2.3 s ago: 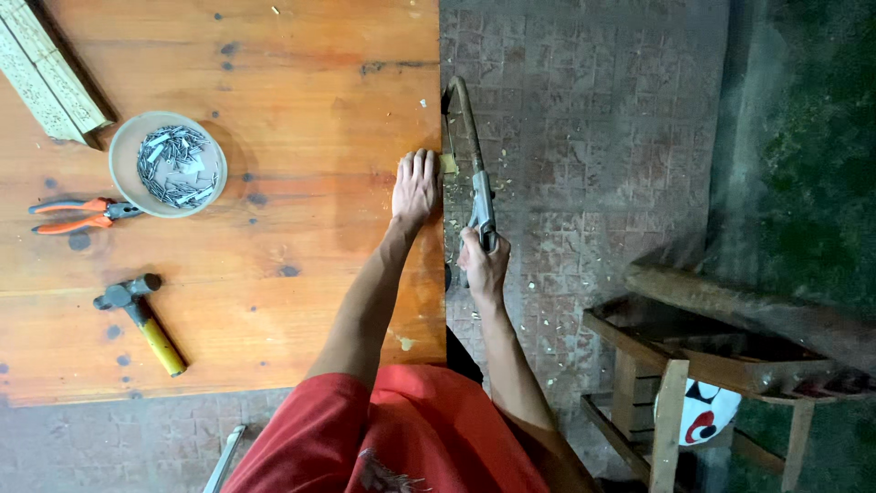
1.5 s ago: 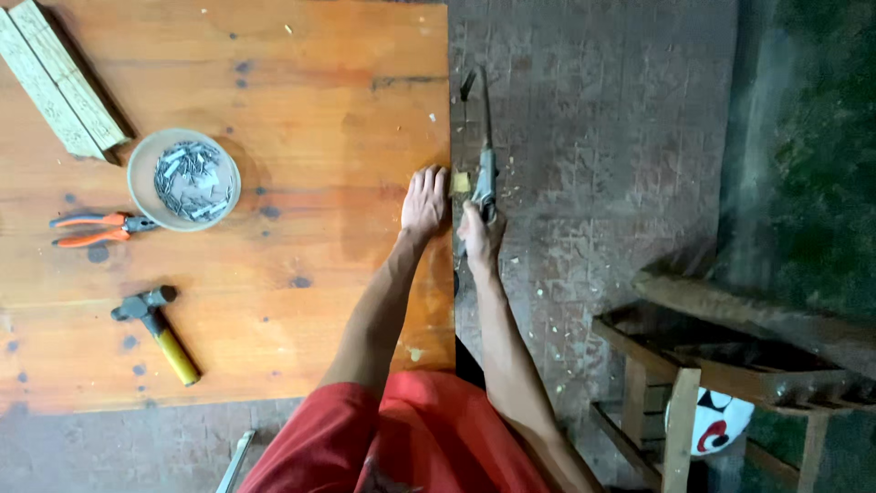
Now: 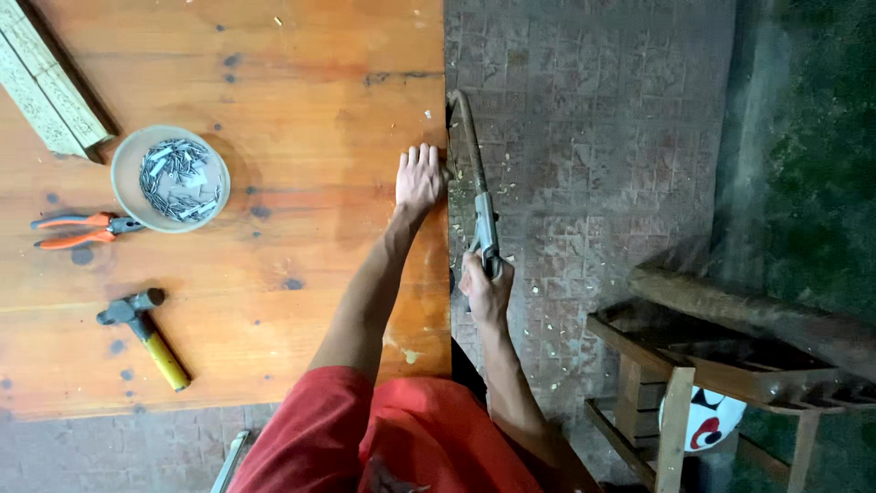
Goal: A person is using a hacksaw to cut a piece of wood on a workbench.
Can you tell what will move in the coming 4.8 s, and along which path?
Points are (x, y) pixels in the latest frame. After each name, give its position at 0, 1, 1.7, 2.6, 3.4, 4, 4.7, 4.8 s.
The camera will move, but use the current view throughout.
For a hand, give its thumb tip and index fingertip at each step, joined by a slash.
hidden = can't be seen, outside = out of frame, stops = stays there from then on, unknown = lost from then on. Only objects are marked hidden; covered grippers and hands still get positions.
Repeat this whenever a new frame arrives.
hacksaw with grey handle: (482, 199) (474, 139) (475, 190) (474, 137) (484, 198) (469, 187) (473, 191) (471, 166)
right hand: (465, 255)/(465, 283) (458, 185)/(459, 206) (454, 243)/(452, 269) (457, 174)/(456, 197) (466, 256)/(466, 289) (449, 247)/(449, 271) (453, 251)/(456, 275) (450, 222)/(449, 243)

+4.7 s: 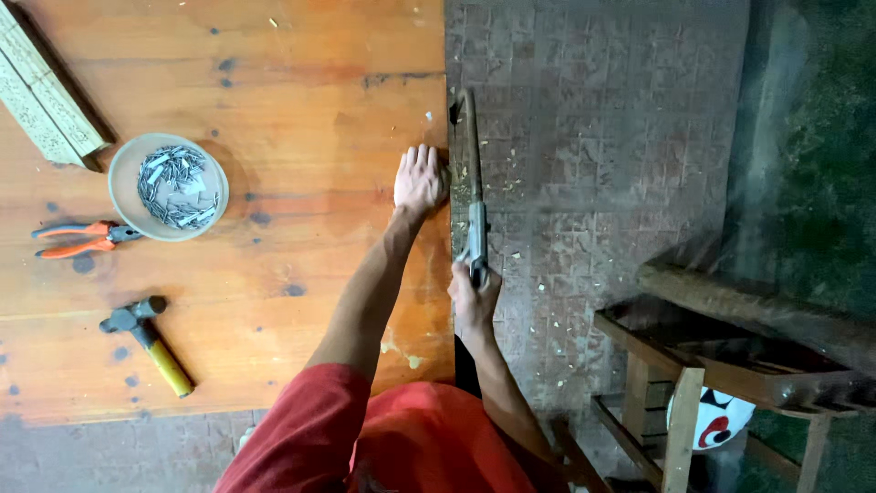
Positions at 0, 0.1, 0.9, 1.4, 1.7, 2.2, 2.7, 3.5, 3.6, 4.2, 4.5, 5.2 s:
hacksaw with grey handle: (475, 200) (473, 173) (478, 159) (476, 142) (480, 183) (477, 176) (476, 152) (488, 177) (487, 184) (479, 141) (486, 145) (479, 187)
right hand: (455, 262)/(458, 287) (452, 231)/(451, 252) (460, 211)/(459, 232) (456, 187)/(456, 209) (463, 239)/(461, 263) (459, 237)/(460, 258) (451, 204)/(450, 228) (465, 228)/(466, 252) (465, 238)/(463, 267) (463, 185)/(463, 205) (463, 194)/(462, 217) (462, 245)/(462, 265)

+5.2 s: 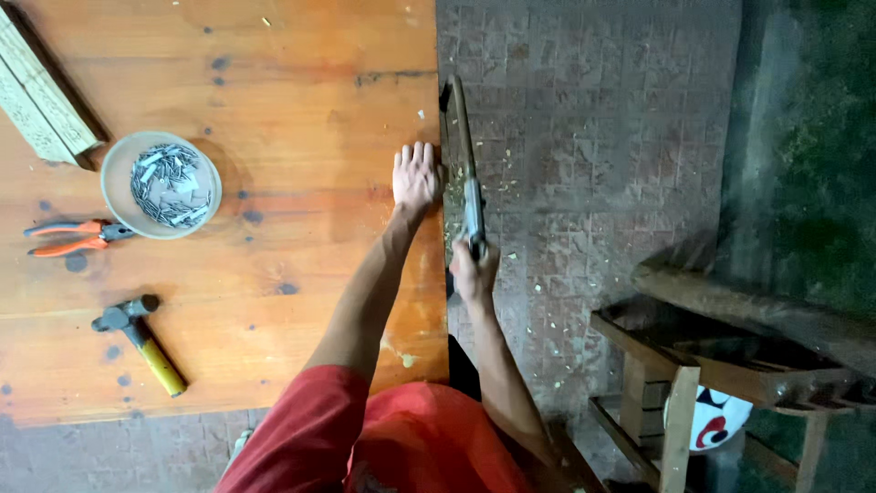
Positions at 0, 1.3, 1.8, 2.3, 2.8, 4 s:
hacksaw with grey handle: (469, 182) (471, 218) (472, 196) (482, 201) (480, 213) (470, 171)
right hand: (453, 239)/(453, 259) (453, 281)/(459, 306) (449, 252)/(460, 277) (462, 262)/(463, 284) (456, 275)/(461, 306) (452, 222)/(455, 241)

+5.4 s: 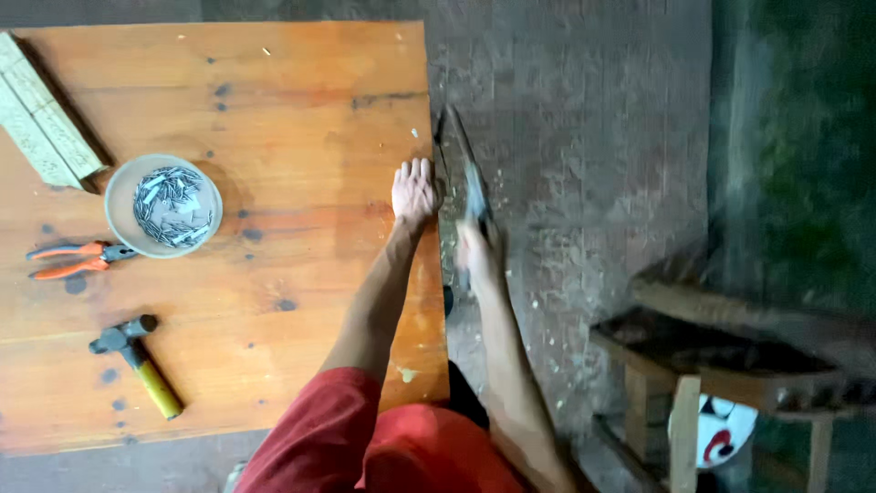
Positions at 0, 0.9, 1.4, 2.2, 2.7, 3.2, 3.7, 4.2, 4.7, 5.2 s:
hacksaw with grey handle: (472, 181) (466, 159) (487, 170) (472, 209) (473, 197) (471, 191) (471, 185) (462, 155) (465, 161) (471, 165)
small piece of wood: (439, 185) (438, 184) (438, 195) (437, 187) (437, 186) (437, 189) (438, 188) (440, 190) (440, 193) (440, 206)
right hand: (460, 226)/(463, 246) (453, 206)/(457, 224) (483, 199)/(493, 216) (456, 267)/(462, 293) (455, 252)/(458, 276) (454, 242)/(457, 267) (454, 229)/(458, 251) (446, 187)/(449, 205) (445, 208)/(441, 229) (457, 195)/(458, 216)

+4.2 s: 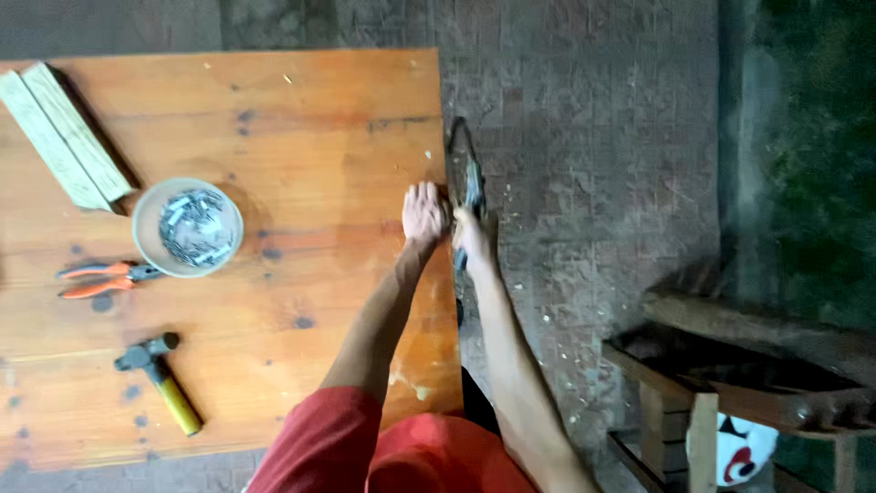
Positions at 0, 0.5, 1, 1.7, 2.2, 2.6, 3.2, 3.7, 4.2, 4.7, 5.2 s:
hacksaw with grey handle: (472, 178) (476, 183) (481, 188) (484, 219) (489, 248) (479, 236) (473, 233) (478, 223) (490, 237) stops
left hand: (444, 205)/(435, 197) (445, 209)/(436, 201) (448, 219)/(438, 204) (440, 221)/(439, 201) (438, 227)/(438, 205) (444, 228)/(437, 204) (445, 219)/(433, 207) (445, 212)/(435, 206) stops
right hand: (457, 209)/(460, 226) (457, 230)/(452, 249) (468, 217)/(470, 238) (477, 271)/(484, 296) (476, 306)/(480, 334) (469, 292)/(473, 318) (465, 289)/(470, 317) (464, 279)/(466, 301) (470, 288)/(471, 314) (468, 293)/(466, 317) (472, 291)/(476, 317)

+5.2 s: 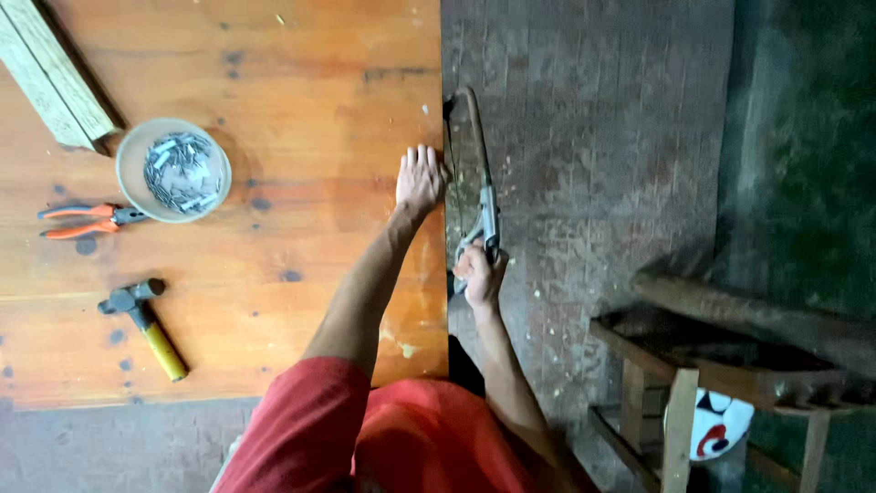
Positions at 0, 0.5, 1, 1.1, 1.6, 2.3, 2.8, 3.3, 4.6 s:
hacksaw with grey handle: (485, 189) (477, 152) (483, 193) (479, 170) (482, 189) (481, 167) (484, 173) (475, 146) (484, 190)
right hand: (465, 245)/(468, 272) (452, 198)/(454, 218) (462, 251)/(464, 274) (460, 221)/(461, 242) (465, 245)/(468, 268) (472, 200)/(473, 219) (468, 221)/(473, 239) (457, 191)/(461, 211) (465, 247)/(469, 267)

